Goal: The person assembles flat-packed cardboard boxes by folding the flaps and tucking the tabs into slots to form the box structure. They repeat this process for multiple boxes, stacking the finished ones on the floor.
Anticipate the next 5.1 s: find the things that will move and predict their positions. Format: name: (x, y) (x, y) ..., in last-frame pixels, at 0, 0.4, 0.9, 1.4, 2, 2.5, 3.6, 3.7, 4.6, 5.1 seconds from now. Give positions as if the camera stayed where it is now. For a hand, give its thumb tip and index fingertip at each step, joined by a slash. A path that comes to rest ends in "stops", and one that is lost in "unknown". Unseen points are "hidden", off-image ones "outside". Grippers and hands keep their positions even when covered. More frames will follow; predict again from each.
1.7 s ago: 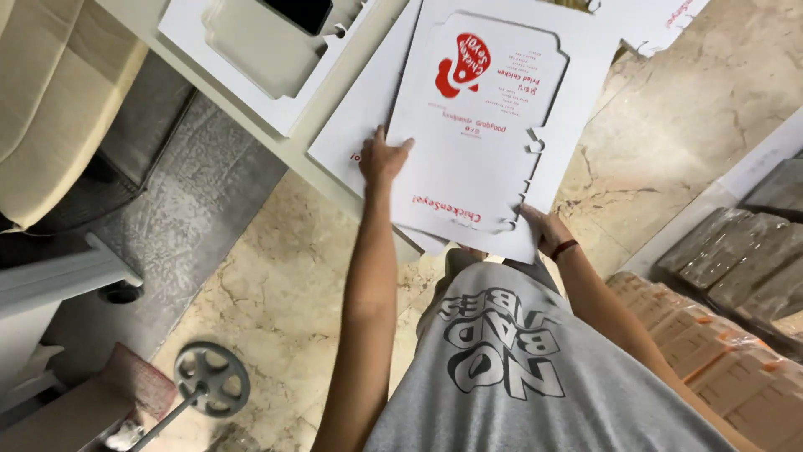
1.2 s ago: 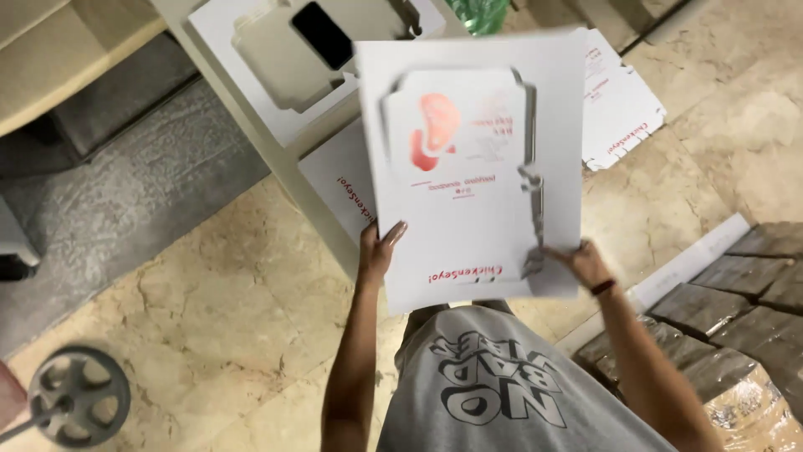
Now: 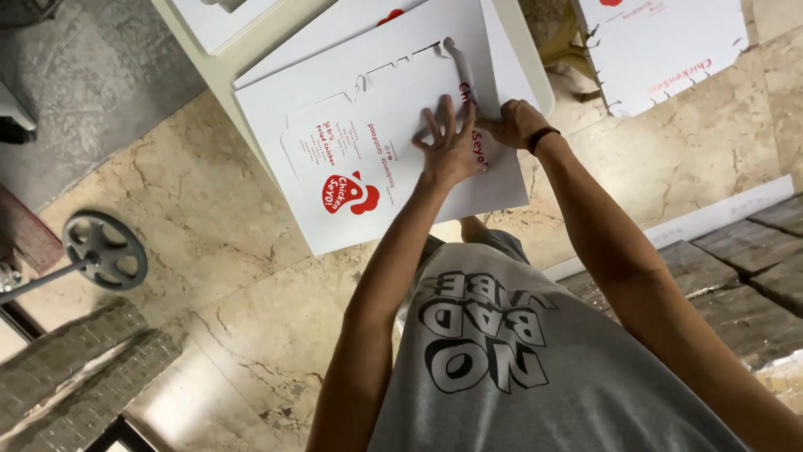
white cardboard border frame: (492, 113) (490, 108) (494, 105) (484, 104) (494, 113) (498, 114) (476, 116) (489, 110) (497, 127) (502, 134)
left hand: (489, 171)/(473, 106) (493, 167)/(473, 108) (482, 157)/(472, 102) (482, 150)/(471, 104) (484, 186)/(475, 124) (486, 166)/(474, 108) (433, 155)/(446, 112) (467, 167)/(472, 110) (445, 175)/(456, 121) (444, 172)/(459, 119)
right hand: (475, 127)/(500, 126) (481, 129)/(481, 131) (476, 125)/(503, 130) (481, 142)/(501, 141) (503, 175)/(501, 181) (500, 163)/(497, 171) (480, 183)/(488, 193) (477, 179)/(481, 188) (463, 175)/(469, 200) (461, 175)/(457, 199)

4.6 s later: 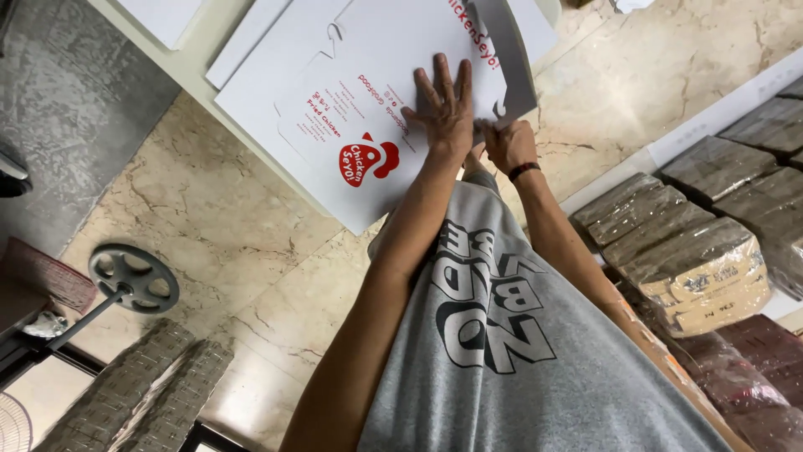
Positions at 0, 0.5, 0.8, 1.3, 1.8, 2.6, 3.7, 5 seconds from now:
white printed die-cut box blank: (383, 94) (387, 98) (394, 92) (397, 95) (399, 96) (401, 89) (400, 88) (393, 83)
white cardboard border frame: (512, 56) (524, 63) (526, 64) (525, 76) (526, 61) (537, 49) (389, 78) outside
left hand: (462, 125)/(464, 61) (461, 121)/(468, 57) (431, 143)/(431, 84) (434, 155)/(424, 95) (431, 151)/(419, 86) (417, 146)/(423, 86) (342, 186)/(319, 193) outside
right hand: (483, 120)/(495, 146) (485, 120)/(484, 147) (481, 131)/(467, 144) (438, 152)/(437, 177) (437, 149)/(449, 177) (441, 153)/(452, 177) (490, 29)/outside outside

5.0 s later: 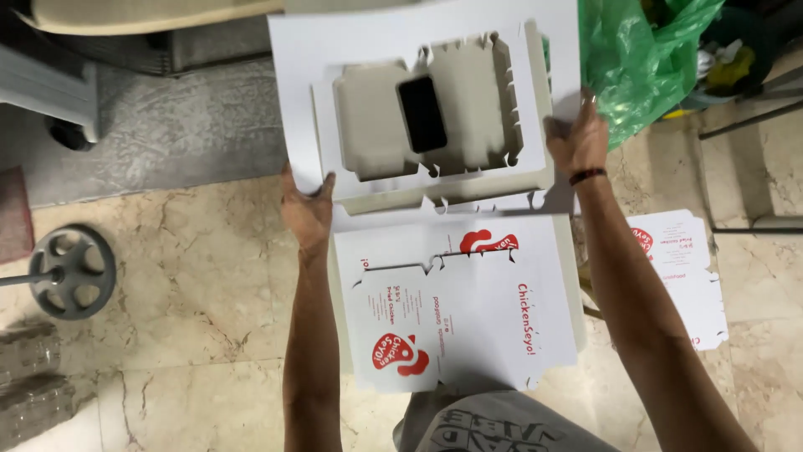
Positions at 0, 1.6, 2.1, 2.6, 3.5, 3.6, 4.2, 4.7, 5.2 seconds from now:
white printed die-cut box blank: (442, 320) (442, 320) (438, 306) (397, 328) (682, 330) (684, 317) (666, 287) (650, 278) (667, 280)
left hand: (333, 174)/(288, 158) (355, 150)/(315, 140) unknown
right hand: (549, 122)/(581, 90) (532, 136)/(562, 113) (508, 325)/(534, 299) (476, 345)/(489, 332) (704, 415)/(705, 412) (703, 399)/(704, 398) (687, 359)/(687, 371) (699, 329)/(724, 345) (719, 303)/(741, 303)

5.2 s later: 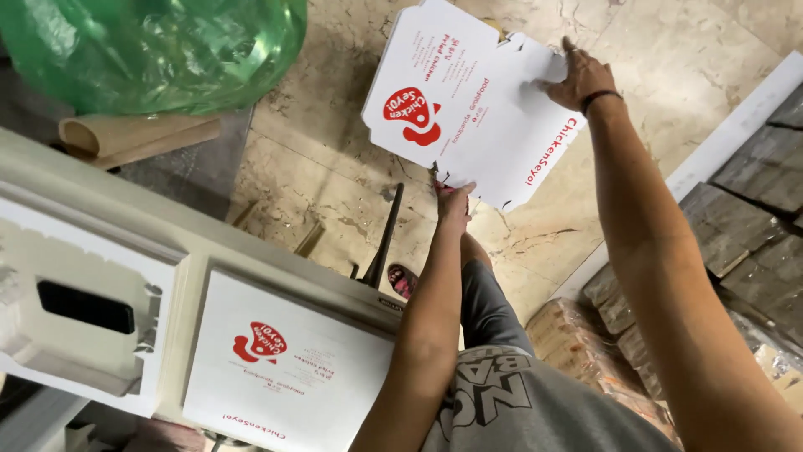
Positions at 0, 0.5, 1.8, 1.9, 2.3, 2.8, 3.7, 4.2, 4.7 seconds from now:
white printed rectangular cardboard sheet: (295, 370) (295, 370) (279, 363) (273, 370) (257, 384) (259, 384) (246, 403) (253, 390) (263, 420)
left hand: (471, 184)/(463, 183) (335, 405)/(315, 386) (195, 392)/(186, 380) (189, 400)/(179, 390) (172, 415)/(163, 410) (175, 410)/(167, 405) (155, 451)/(145, 438) outside outside
right hand: (534, 82)/(567, 39) (428, 295)/(435, 287) (387, 332)/(392, 309) (381, 338)/(388, 315) (371, 353)/(377, 332) (369, 353)/(375, 329) (368, 354)/(376, 329) (371, 349)/(376, 325) (385, 380)/(403, 355)

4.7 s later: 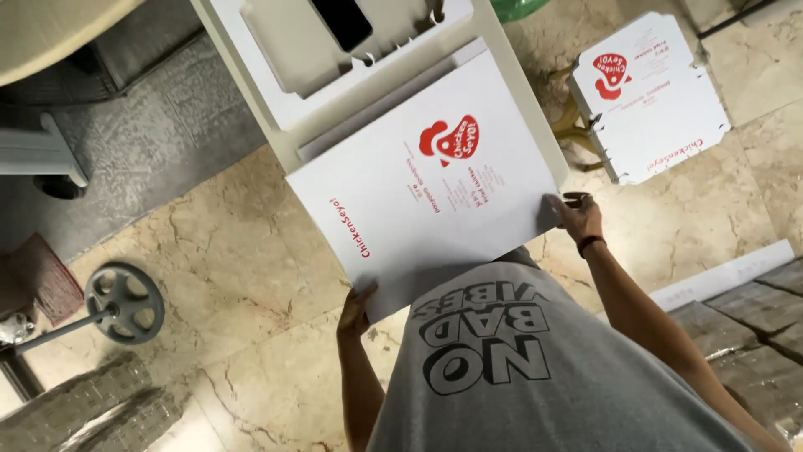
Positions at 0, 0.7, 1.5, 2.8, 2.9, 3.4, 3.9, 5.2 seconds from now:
white printed rectangular cardboard sheet: (424, 182) (432, 194) (423, 194) (430, 202) (428, 205) (430, 198) (422, 198) (442, 212)
left hand: (382, 280)/(374, 273) (372, 300)/(358, 286) (514, 198)/(474, 157) (483, 192)/(496, 160) (483, 190)/(493, 156) (480, 196)/(486, 152) (460, 204)/(472, 158) (469, 247)/(473, 209)
right hand: (554, 197)/(564, 196) (538, 223)/(537, 226) (533, 223)/(549, 235) (508, 142)/(495, 134) (501, 144)/(497, 137) (489, 114)/(482, 117) (546, 120)/(553, 113) (483, 262)/(488, 259)

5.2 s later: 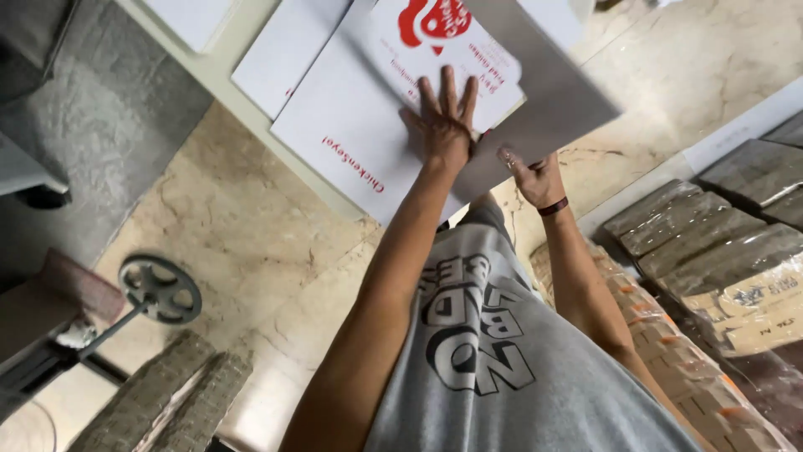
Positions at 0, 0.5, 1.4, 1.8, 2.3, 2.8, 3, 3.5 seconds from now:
white printed rectangular cardboard sheet: (433, 88) (434, 89) (435, 81) (424, 89) (427, 94) (422, 106) (424, 98) (425, 97)
left hand: (481, 126)/(474, 72) (436, 157)/(444, 101) (429, 148)/(458, 102) (444, 157)/(456, 98) (419, 186)/(423, 130) (420, 185)/(421, 131) (410, 182)/(424, 130) (411, 181)/(413, 119)
right hand: (501, 140)/(508, 134) (467, 162)/(462, 163) (475, 135)/(482, 131) (458, 159)/(464, 145) (455, 171)/(451, 175) (437, 192)/(449, 202) (440, 191)/(458, 209) (442, 193)/(441, 187)

